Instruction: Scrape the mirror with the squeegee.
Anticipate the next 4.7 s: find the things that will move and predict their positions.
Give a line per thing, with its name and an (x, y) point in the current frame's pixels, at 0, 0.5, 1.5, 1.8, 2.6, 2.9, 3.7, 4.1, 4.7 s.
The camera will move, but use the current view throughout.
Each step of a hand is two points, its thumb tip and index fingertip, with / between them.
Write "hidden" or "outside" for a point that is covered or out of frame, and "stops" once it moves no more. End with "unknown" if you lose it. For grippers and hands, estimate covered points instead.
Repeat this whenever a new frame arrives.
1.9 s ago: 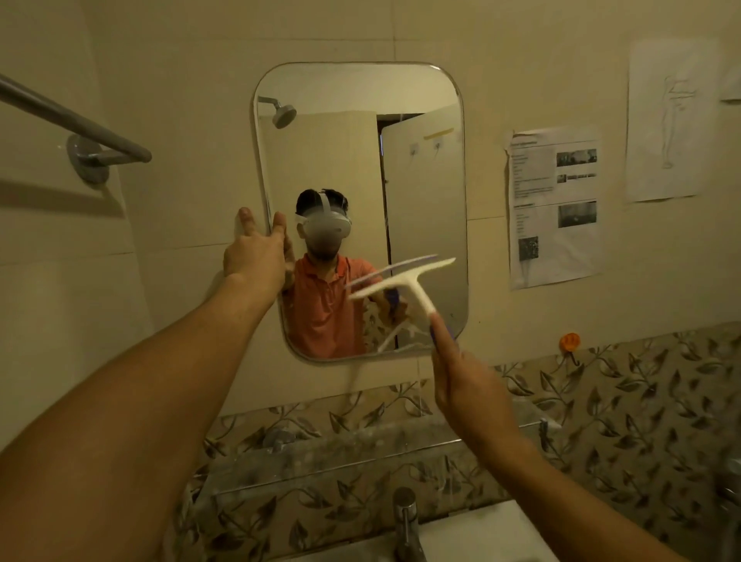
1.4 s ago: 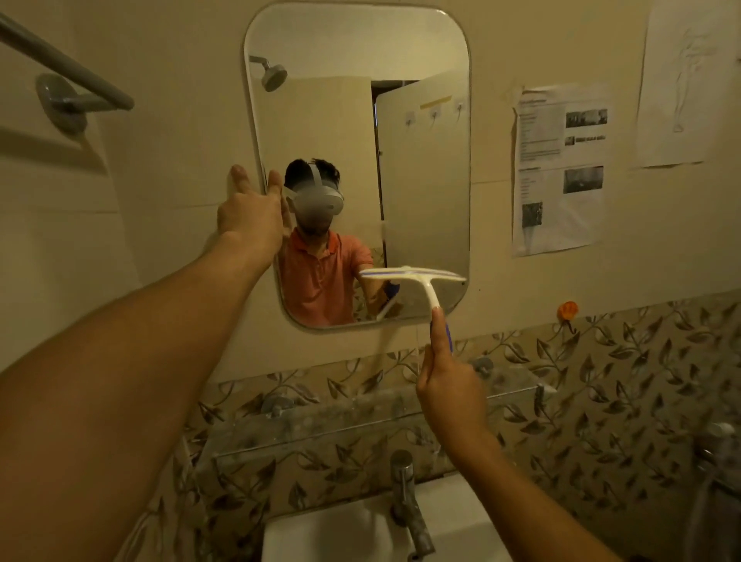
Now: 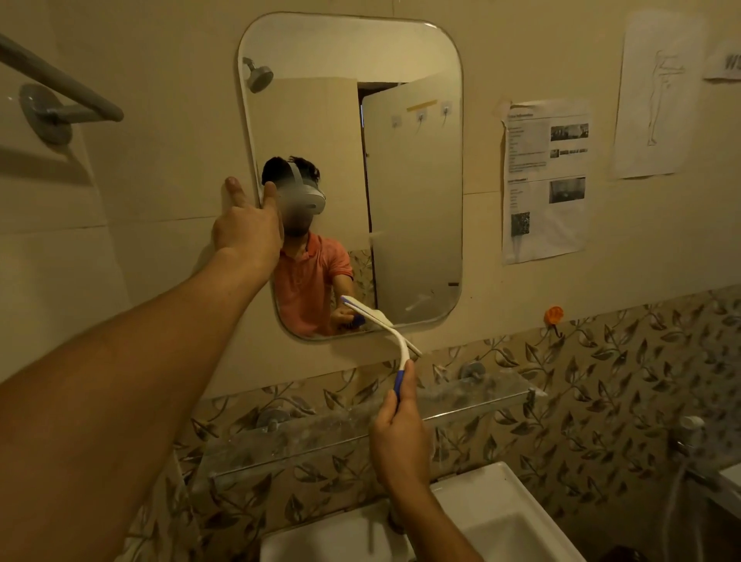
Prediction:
white squeegee with blue grip: (402, 343) (384, 387) (452, 266) (457, 257) (374, 336) (374, 234) (355, 309) (308, 286) (413, 333)
left hand: (265, 235)/(268, 180) (264, 235)/(268, 181) (266, 234)/(268, 181) (268, 231)/(266, 180) (265, 231)/(267, 182) (263, 234)/(268, 182) (252, 223)/(267, 184) (248, 226)/(264, 189) (247, 231)/(268, 190)
right hand: (391, 392)/(412, 357) (398, 442)/(403, 389) (442, 316)/(461, 280) (447, 292)/(470, 265) (358, 381)/(386, 345) (386, 296)/(395, 237) (395, 392)/(379, 326) (359, 332)/(330, 286) (458, 392)/(448, 348)

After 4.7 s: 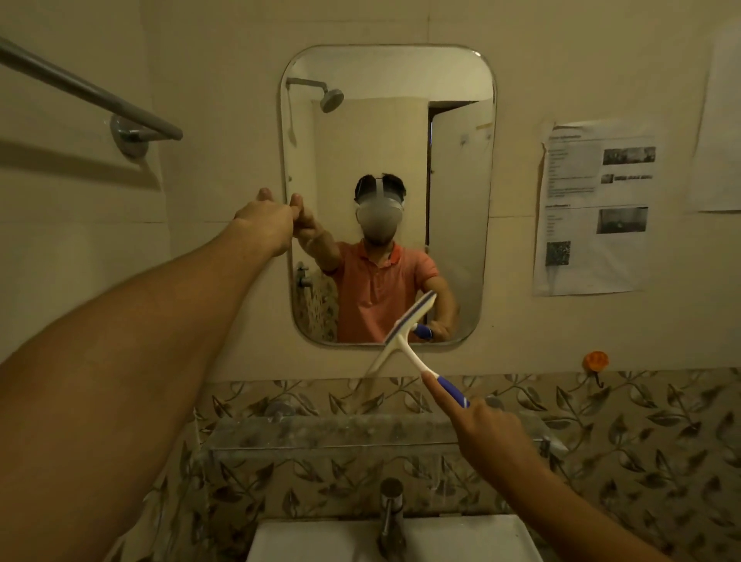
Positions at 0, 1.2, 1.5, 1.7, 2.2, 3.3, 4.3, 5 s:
white squeegee with blue grip: (411, 352) (418, 336) (397, 233) (376, 136) (386, 229) (361, 231) (323, 254) (406, 337)
left hand: (270, 236)/(296, 202) (271, 232)/(298, 196) (268, 231)/(299, 194) (268, 236)/(296, 195) (271, 236)/(299, 197) (274, 231)/(294, 206) (276, 227)/(294, 202) (311, 256)/(294, 214)
right hand: (454, 423)/(437, 373) (452, 410)/(447, 359) (412, 300)/(420, 243) (376, 179)/(383, 128) (391, 297)/(397, 232) (377, 300)/(376, 236) (346, 320)/(335, 262) (416, 407)/(424, 357)

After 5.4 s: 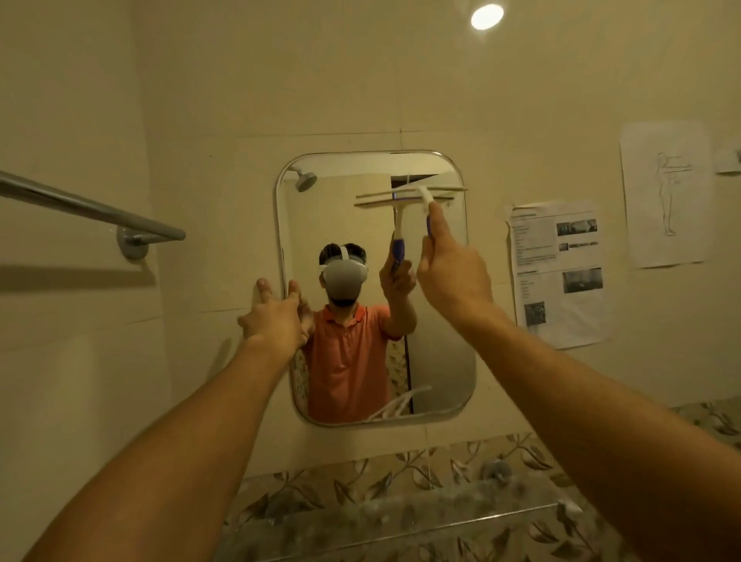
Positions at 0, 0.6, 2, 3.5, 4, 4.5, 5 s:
white squeegee with blue grip: (427, 199) (431, 301) (459, 386) (401, 433) (325, 395) (360, 414) (419, 428)
left hand: (303, 336)/(293, 280) (298, 333)/(293, 283) (300, 336)/(291, 291) (303, 348)/(292, 285) (305, 348)/(293, 286) (313, 346)/(293, 289) (316, 346)/(294, 292)
right hand: (427, 238)/(438, 195) (435, 355)/(446, 300) (445, 433)/(470, 394) (392, 483)/(417, 437) (373, 444)/(339, 395) (418, 460)/(381, 415) (477, 486)/(439, 433)

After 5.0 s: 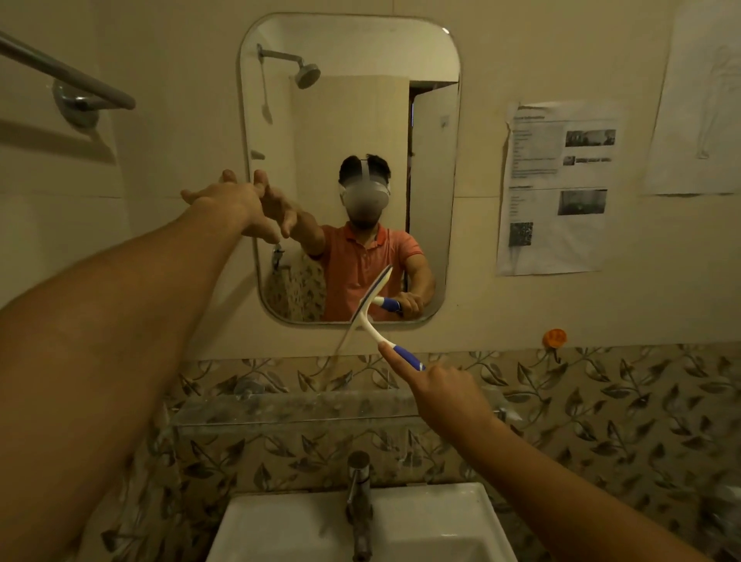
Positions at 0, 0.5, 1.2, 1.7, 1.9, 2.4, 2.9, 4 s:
white squeegee with blue grip: (372, 329) (382, 332) (418, 376) (391, 372) (360, 303) (267, 243) (260, 245) (273, 192)
left hand: (278, 241)/(260, 185) (274, 242)/(260, 183) (268, 244)/(261, 188) (253, 231)/(256, 181) (240, 212)/(253, 176) (237, 212)/(252, 177) (236, 219)/(250, 179) (234, 158)/(233, 160)
right hand: (420, 386)/(387, 334) (428, 392)/(399, 339) (433, 422)/(441, 371) (399, 434)/(417, 382) (369, 368)/(380, 312) (282, 306)/(283, 238) (277, 312)/(274, 245) (281, 261)/(289, 189)

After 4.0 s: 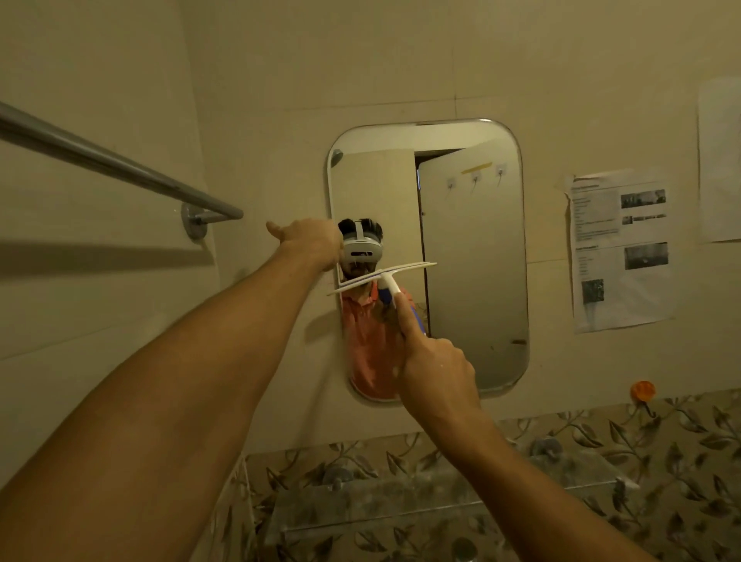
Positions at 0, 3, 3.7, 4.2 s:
white squeegee with blue grip: (393, 285) (429, 394) (452, 366) (429, 185)
left hand: (328, 250)/(322, 251) (346, 227)/(327, 189) (350, 234)/(328, 194) (334, 224)/(334, 180)
right hand: (402, 349)/(410, 282) (436, 456)/(451, 398) (455, 420)/(473, 365) (431, 222)/(431, 172)

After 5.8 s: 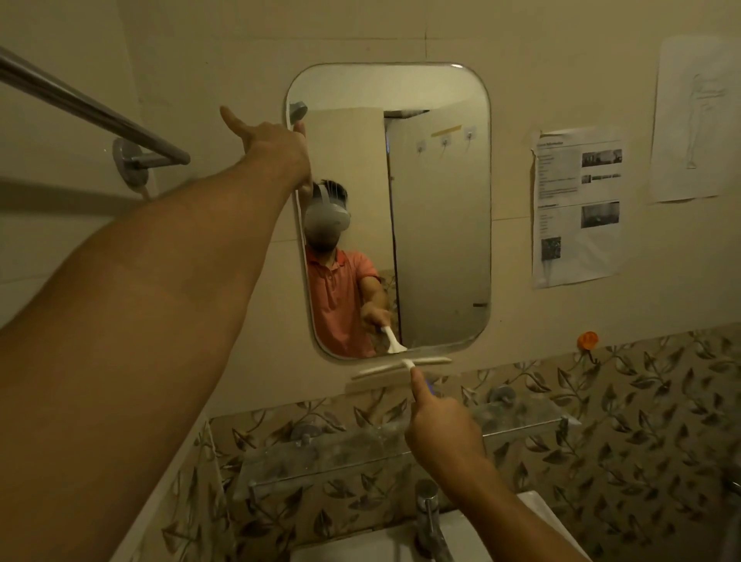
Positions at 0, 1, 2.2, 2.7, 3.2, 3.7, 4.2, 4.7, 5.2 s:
white squeegee with blue grip: (411, 367) (364, 196) (460, 77) (455, 111) (455, 335) (443, 263) (436, 358) (476, 324) (425, 319)
left hand: (306, 180)/(293, 129) (284, 169)/(290, 123) (318, 191)/(296, 125) (320, 202)/(292, 144) (326, 207)/(292, 143) stops
right hand: (426, 414)/(417, 355) (361, 240)/(369, 177) (461, 119)/(463, 64) (455, 150)/(459, 95) (470, 378)/(464, 325) (452, 309)/(457, 252) (453, 409)/(454, 353) (482, 368)/(493, 322) (435, 370)/(439, 314)

